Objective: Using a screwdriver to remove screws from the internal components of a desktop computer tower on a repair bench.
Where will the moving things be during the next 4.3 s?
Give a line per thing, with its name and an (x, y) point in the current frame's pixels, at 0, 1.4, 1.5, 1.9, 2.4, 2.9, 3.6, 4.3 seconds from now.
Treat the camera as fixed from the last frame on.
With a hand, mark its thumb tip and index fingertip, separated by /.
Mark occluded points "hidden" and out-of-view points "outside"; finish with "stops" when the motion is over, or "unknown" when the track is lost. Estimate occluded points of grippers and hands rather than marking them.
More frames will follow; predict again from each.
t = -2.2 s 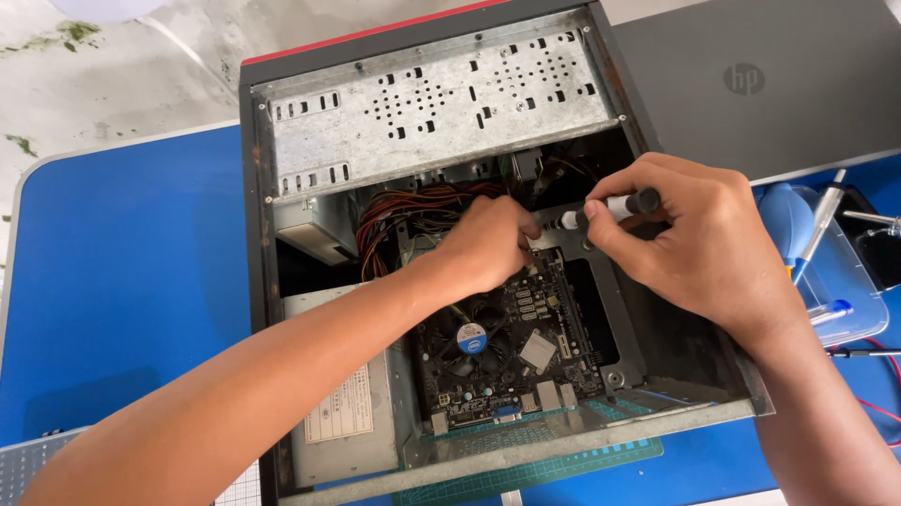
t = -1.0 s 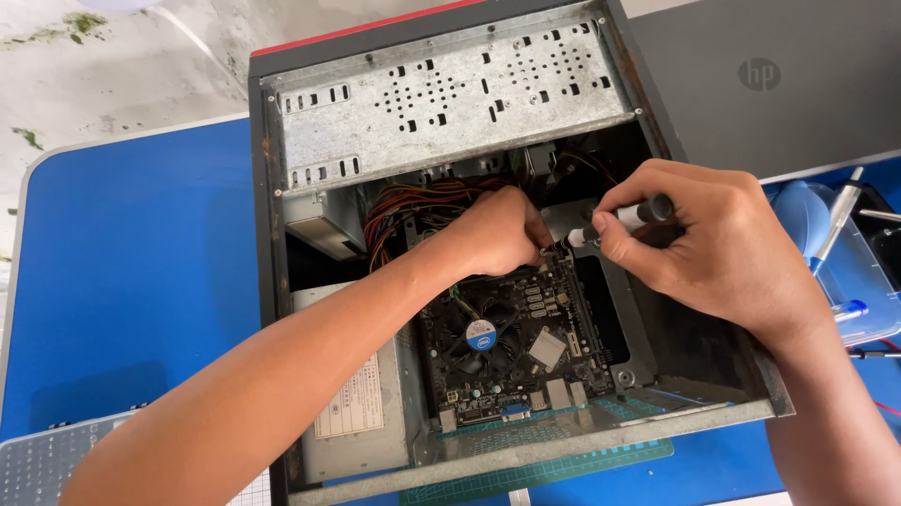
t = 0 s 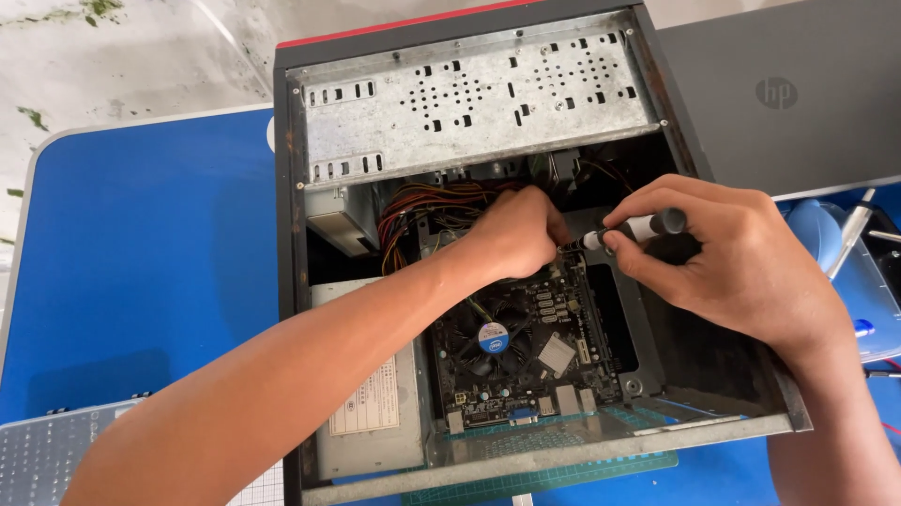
black and white screwdriver: (619, 233) (599, 219) (599, 219) (597, 221) (595, 223) (595, 223) (596, 226) (597, 234)
left hand: (544, 253)/(570, 246) (535, 264)/(535, 270) stops
right hand: (613, 242)/(611, 225) (590, 235)/(593, 215) (589, 233)/(591, 216) (588, 237)/(589, 214) (587, 241)/(588, 218) (585, 238)/(587, 220) (585, 243)/(587, 220) (579, 251)/(601, 223)

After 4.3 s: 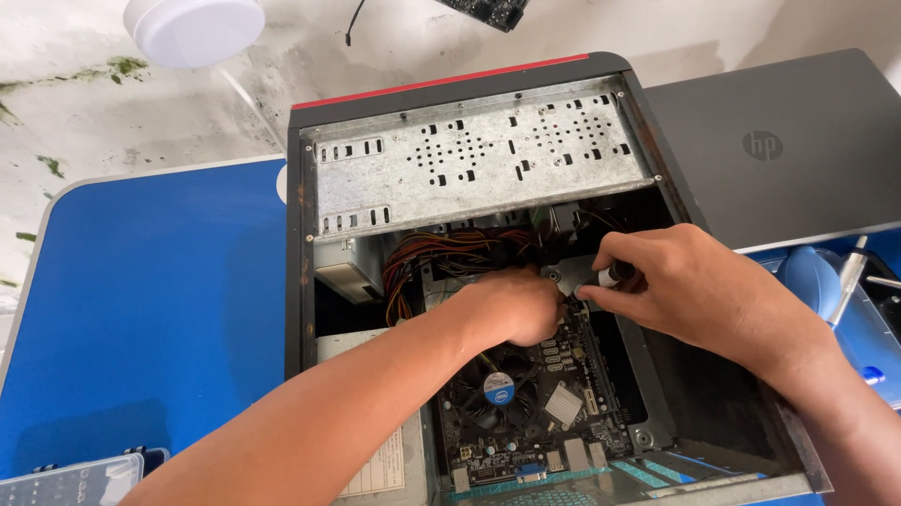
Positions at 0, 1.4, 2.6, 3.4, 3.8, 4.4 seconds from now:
left hand: (556, 313)/(539, 320) (538, 326)/(541, 320) (538, 325)/(539, 321) (554, 318)/(549, 315) stops
right hand: (584, 299)/(605, 272) (576, 301)/(605, 278) (576, 285)/(582, 279) (575, 294)/(579, 280) (599, 315)/(589, 285) (570, 307)/(586, 288)

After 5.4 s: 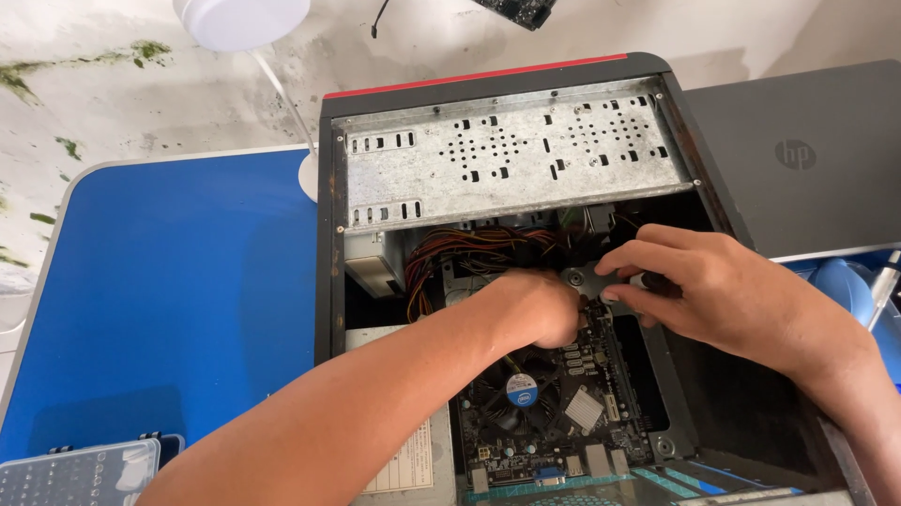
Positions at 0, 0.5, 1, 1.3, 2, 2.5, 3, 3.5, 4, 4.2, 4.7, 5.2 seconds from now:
black and white screwdriver: (629, 287) (614, 286) (606, 289) (624, 282) (624, 277) (625, 277) (632, 279) (633, 282) (629, 285) (629, 282) stops
left hand: (581, 325)/(560, 323) (589, 320)/(567, 314) (604, 313)/(587, 316) (621, 305)/(587, 309) (630, 301)/(600, 292) (632, 296)/(612, 283) (635, 300)/(617, 272) (633, 300)/(615, 286) (624, 302)/(606, 284) (620, 300)/(609, 283) (618, 297)/(609, 281) (629, 298)/(613, 276)
right hand: (618, 299)/(599, 275) (617, 302)/(603, 284) (632, 320)/(607, 283) (630, 296)/(617, 282) (635, 293)/(623, 273) (636, 291)/(630, 270) (637, 299)/(637, 277) (641, 301)/(626, 280) (635, 304)/(627, 284) (638, 301)/(626, 281) (639, 296)/(620, 274) (639, 299)/(625, 281)

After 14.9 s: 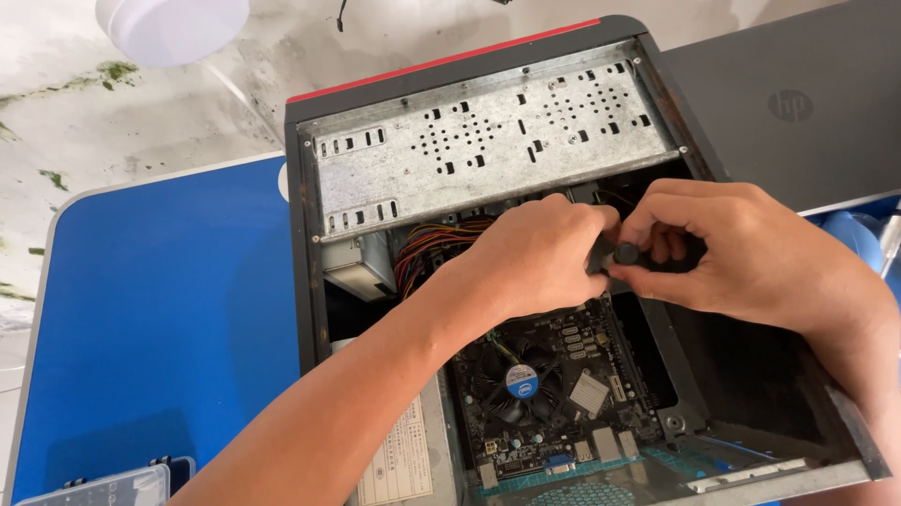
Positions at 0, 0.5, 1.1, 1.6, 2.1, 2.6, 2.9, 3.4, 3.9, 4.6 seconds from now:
left hand: (608, 280)/(594, 259) (617, 287)/(597, 258) (593, 277)/(581, 266) (592, 275)/(582, 269) (594, 270)/(582, 271) (592, 267)/(588, 270) (617, 284)/(592, 258) (621, 282)/(592, 263) (607, 287)/(587, 265) (619, 284)/(594, 278)
right hand: (625, 280)/(633, 260) (622, 285)/(639, 262) (625, 280)/(624, 260) (626, 274)/(611, 257) (626, 274)/(612, 259) (627, 276)/(616, 258) (619, 285)/(630, 261) (626, 281)/(629, 266) (625, 276)/(623, 260) (629, 276)/(616, 264)

